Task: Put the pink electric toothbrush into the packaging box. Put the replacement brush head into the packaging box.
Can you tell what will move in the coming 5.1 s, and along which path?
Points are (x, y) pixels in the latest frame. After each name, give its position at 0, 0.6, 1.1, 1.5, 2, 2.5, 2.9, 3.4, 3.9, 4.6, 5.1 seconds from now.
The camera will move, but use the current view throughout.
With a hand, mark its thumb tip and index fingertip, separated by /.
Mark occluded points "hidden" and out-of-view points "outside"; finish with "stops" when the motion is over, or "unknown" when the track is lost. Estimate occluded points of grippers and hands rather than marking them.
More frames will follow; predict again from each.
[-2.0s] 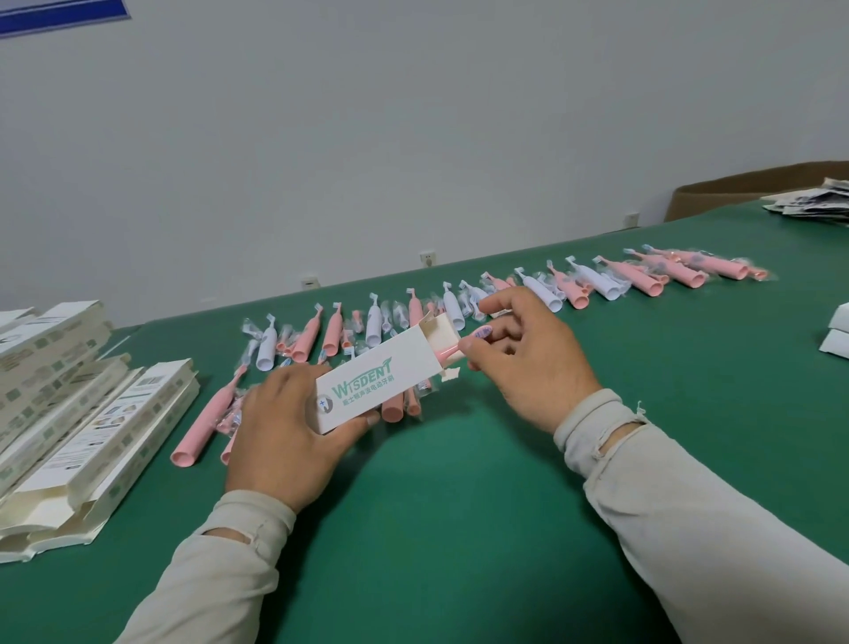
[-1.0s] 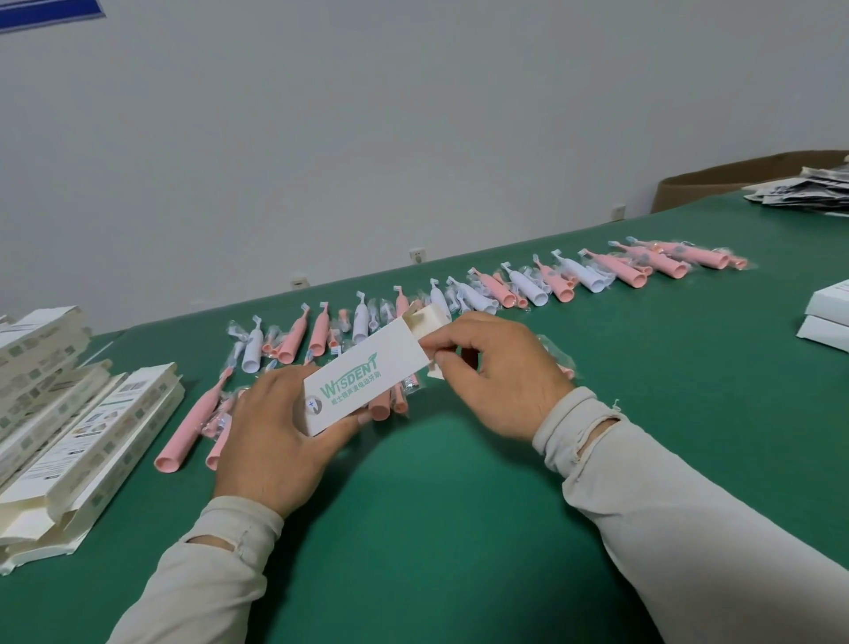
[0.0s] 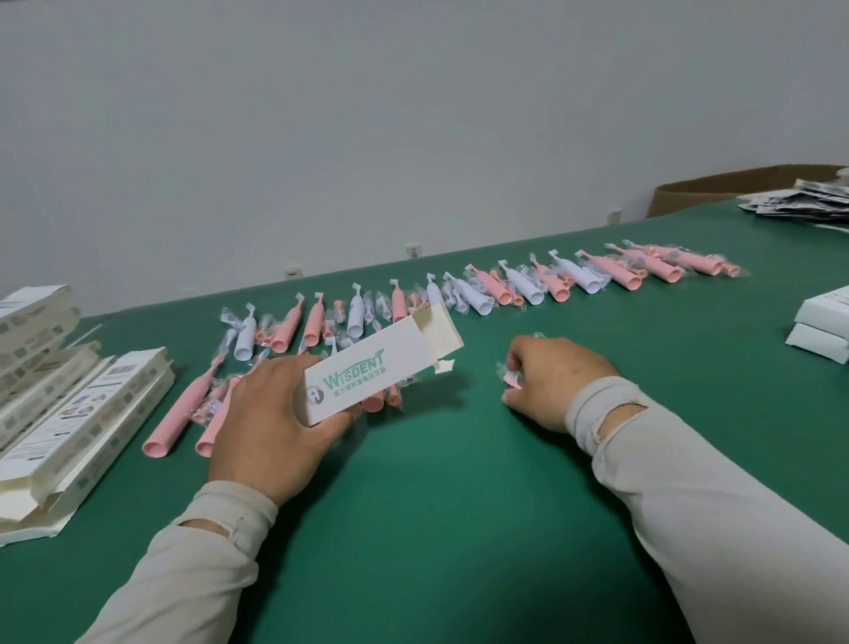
white Wisdent toothbrush box: (371, 367) (373, 370) (379, 376) (380, 374) (378, 373) (378, 376) (384, 379) (386, 379) (383, 377) (383, 377) (378, 368)
wrapped pink brush head: (512, 378) (464, 319) (453, 349) hidden hidden hidden hidden hidden hidden hidden hidden
wrapped pink brush head: (537, 337) hidden hidden hidden (539, 349) (477, 320) (463, 336) hidden hidden hidden hidden
left hand: (350, 409)/(325, 366) (352, 413)/(326, 366) (357, 416)/(333, 365) (356, 416)/(332, 367) (355, 414)/(326, 364) (358, 415)/(330, 366) (365, 418)/(340, 368) (371, 421)/(352, 373) (368, 418)/(345, 372) (370, 420)/(347, 372) (365, 413)/(340, 370)
right hand: (505, 389)/(512, 370) (472, 319)/(480, 305) (463, 337)/(454, 331) (505, 314)/(503, 307) (549, 358)/(546, 345) (475, 306)/(494, 288) (447, 324)/(472, 324) (436, 402)/(397, 363) (456, 364)/(437, 325) (452, 353)/(427, 327) (452, 334)/(461, 296)

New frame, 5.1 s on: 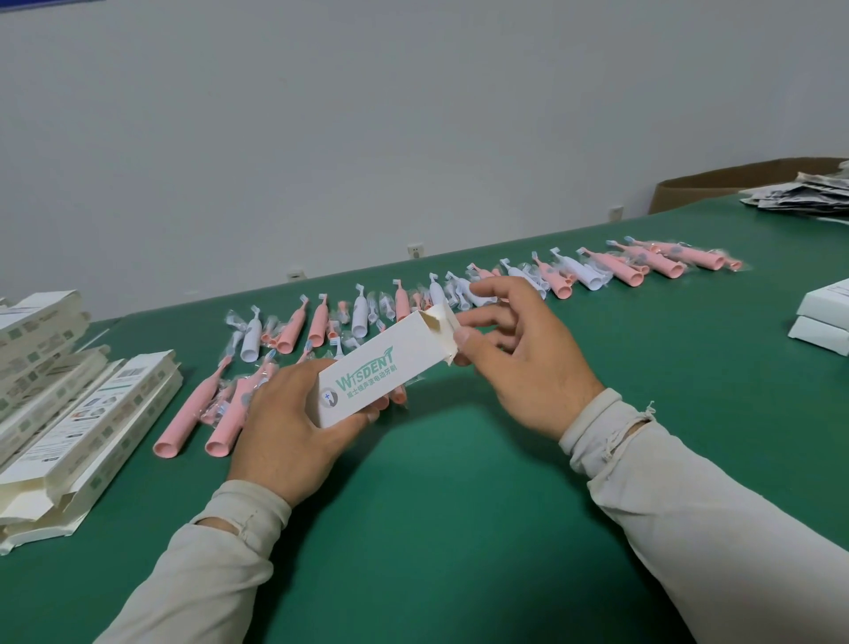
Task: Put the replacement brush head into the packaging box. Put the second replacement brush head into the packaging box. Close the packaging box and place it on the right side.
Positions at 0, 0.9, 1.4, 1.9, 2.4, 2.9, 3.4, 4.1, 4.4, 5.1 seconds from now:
white Wisdent toothbrush box: (383, 367) (384, 366) (381, 364) (381, 366) (408, 355) (597, 261) outside outside outside hidden
left hand: (371, 411)/(346, 369) (373, 410)/(348, 366) (376, 410)/(351, 370) (373, 409)/(346, 365) (382, 413)/(373, 362) (483, 449)/(460, 362) (454, 438)/(443, 392) (436, 433)/(425, 394) (401, 398)/(401, 388) (181, 359)/(161, 332)
right hand: (456, 331)/(463, 294) (452, 344)/(457, 330) (451, 349)/(447, 337) (453, 348)/(438, 336) (477, 324)/(476, 290) (549, 303)/(564, 282) outside (762, 280)/(794, 248) (416, 355)/(422, 355) (376, 399)/(377, 412)

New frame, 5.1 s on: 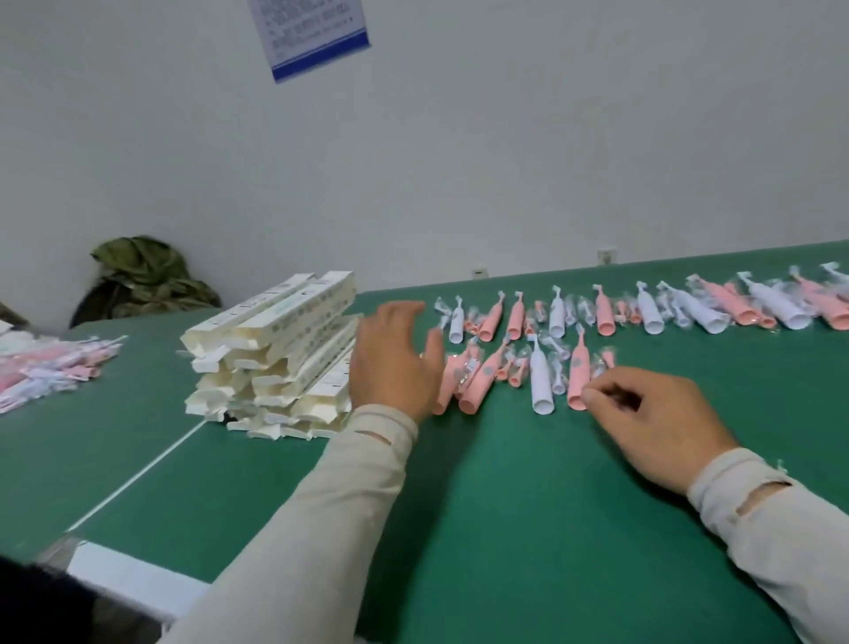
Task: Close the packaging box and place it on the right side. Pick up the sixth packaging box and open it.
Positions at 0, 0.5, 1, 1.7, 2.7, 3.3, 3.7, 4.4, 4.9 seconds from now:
white Wisdent toothbrush box: (295, 308) (309, 301) (351, 217) (581, 328) (540, 325) (508, 343) (520, 333) (517, 343) (517, 344)
left hand: (432, 330)/(419, 307) (276, 330)/(278, 321) (318, 247)/(319, 260) (578, 323)/(619, 329) (547, 313)/(586, 325) (521, 313)/(541, 318) (542, 311)/(568, 332) (523, 317)/(548, 322) (525, 315)/(549, 306)
right hand: (584, 396)/(585, 408) (586, 395)/(587, 407) (600, 373)/(595, 376) (602, 360)/(582, 377) (583, 367)/(560, 404) (572, 413)/(574, 383) (566, 395)/(588, 380) (566, 397)/(572, 397) (580, 394)/(573, 385)

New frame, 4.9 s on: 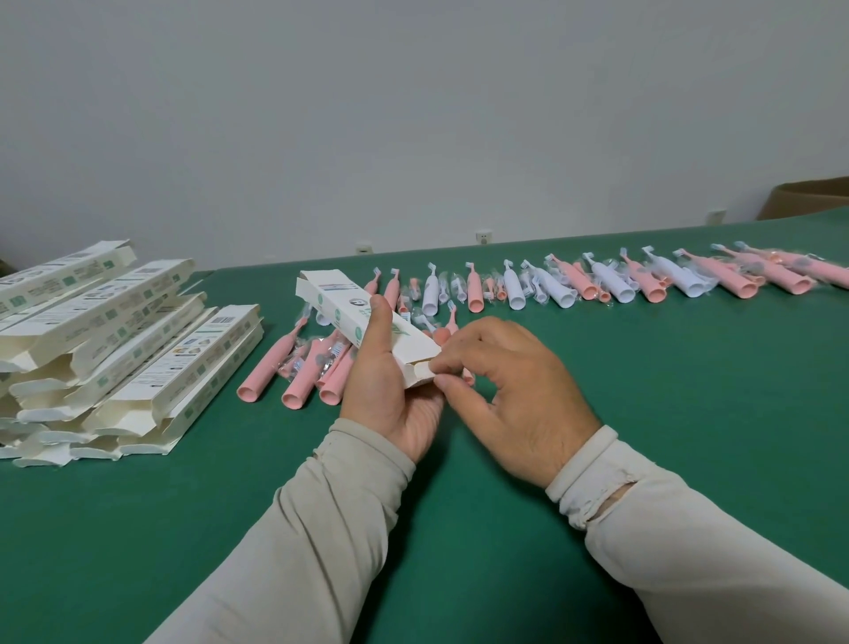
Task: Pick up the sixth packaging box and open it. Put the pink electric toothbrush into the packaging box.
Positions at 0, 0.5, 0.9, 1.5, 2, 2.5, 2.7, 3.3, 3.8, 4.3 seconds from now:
white Wisdent toothbrush box: (369, 325) (408, 308) (457, 313) (448, 332) (376, 280) (387, 281) (393, 286) (433, 318) (431, 329) (446, 339)
pink electric toothbrush: (459, 337) (459, 337) (459, 337) (459, 337) (459, 337) (430, 353) (461, 367) (571, 380) (658, 282) (611, 299)
left hand: (386, 292)/(415, 283) (393, 287)/(447, 296) (419, 363)/(398, 313) (421, 381)/(409, 331) (367, 330)/(331, 299) (376, 330)/(334, 295) (382, 333)/(341, 295) (416, 362)/(387, 318) (403, 370)/(377, 323) (428, 384)/(412, 332)
right hand: (442, 377)/(434, 368) (450, 373)/(480, 363) (594, 261)/(583, 246) (533, 325)/(516, 278) (522, 341)/(517, 319) (459, 370)/(431, 356) (482, 379)/(462, 371) (565, 388)/(523, 374) (577, 307)/(556, 275) (525, 326)/(522, 293)

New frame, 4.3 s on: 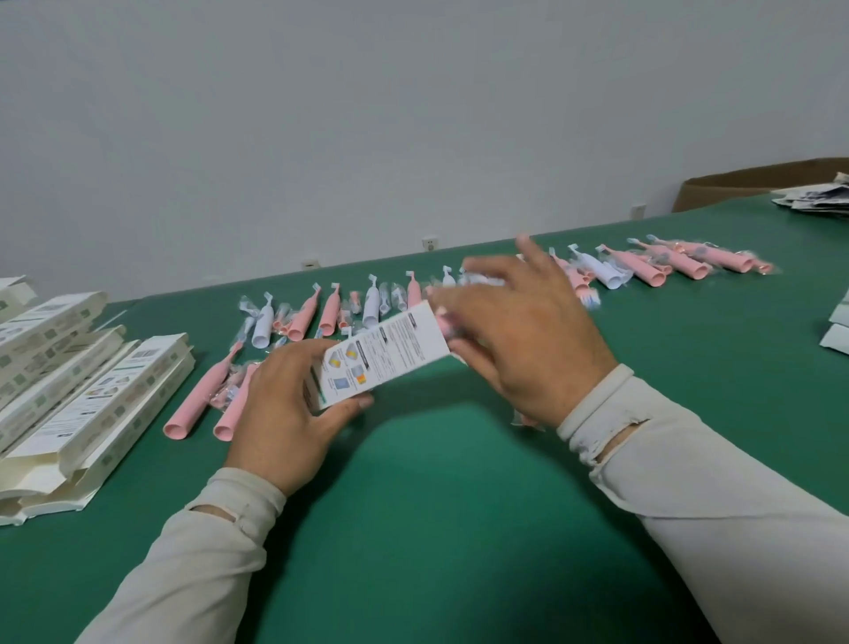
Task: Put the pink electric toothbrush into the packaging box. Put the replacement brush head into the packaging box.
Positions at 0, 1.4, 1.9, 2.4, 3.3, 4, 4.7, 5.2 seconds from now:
white Wisdent toothbrush box: (379, 353) (387, 357) (385, 350) (385, 347) (399, 359) (397, 353) (386, 351) (401, 363)
wrapped pink brush head: (525, 418) (525, 418) (529, 404) (526, 346) (476, 320) hidden hidden hidden
wrapped pink brush head: (417, 356) (417, 356) (417, 356) (417, 356) (417, 356) (417, 356) (498, 304) (478, 331)
right hand: (450, 335)/(445, 303) (469, 342)/(448, 342) (505, 381)/(531, 371) (512, 342)/(498, 321) (479, 308)/(489, 300) (558, 334)/(563, 335) (507, 311)/(513, 325) (474, 331)/(469, 329)

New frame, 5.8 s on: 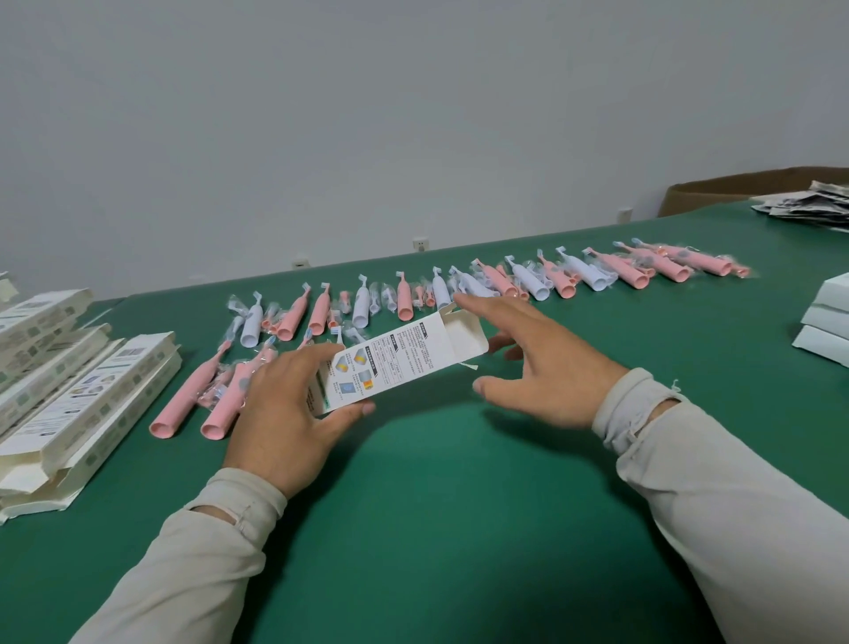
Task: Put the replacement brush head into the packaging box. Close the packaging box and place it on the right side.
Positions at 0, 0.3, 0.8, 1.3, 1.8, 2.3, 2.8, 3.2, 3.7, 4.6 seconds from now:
white Wisdent toothbrush box: (391, 359) (390, 359) (387, 357) (382, 347) (470, 334) outside outside hidden hidden hidden
white Wisdent toothbrush box: (40, 320) (40, 320) (40, 320) (40, 320) (40, 320) (40, 320) (40, 320) (40, 320) outside (76, 260)
left hand: (367, 404)/(343, 350) (369, 402)/(347, 347) (368, 401)/(346, 345) (370, 393)/(341, 338) (441, 413)/(407, 359) (459, 422)/(448, 386) (449, 415)/(430, 383) (402, 408)/(399, 398) (49, 375)/(16, 346) (55, 284)/(70, 285)
right hand: (473, 380)/(447, 295) (463, 341)/(444, 319) (452, 330)/(456, 314) (446, 335)/(436, 306) (442, 420)/(400, 379) outside outside (409, 367)/(408, 365) (362, 387)/(361, 393) (357, 365)/(356, 381)

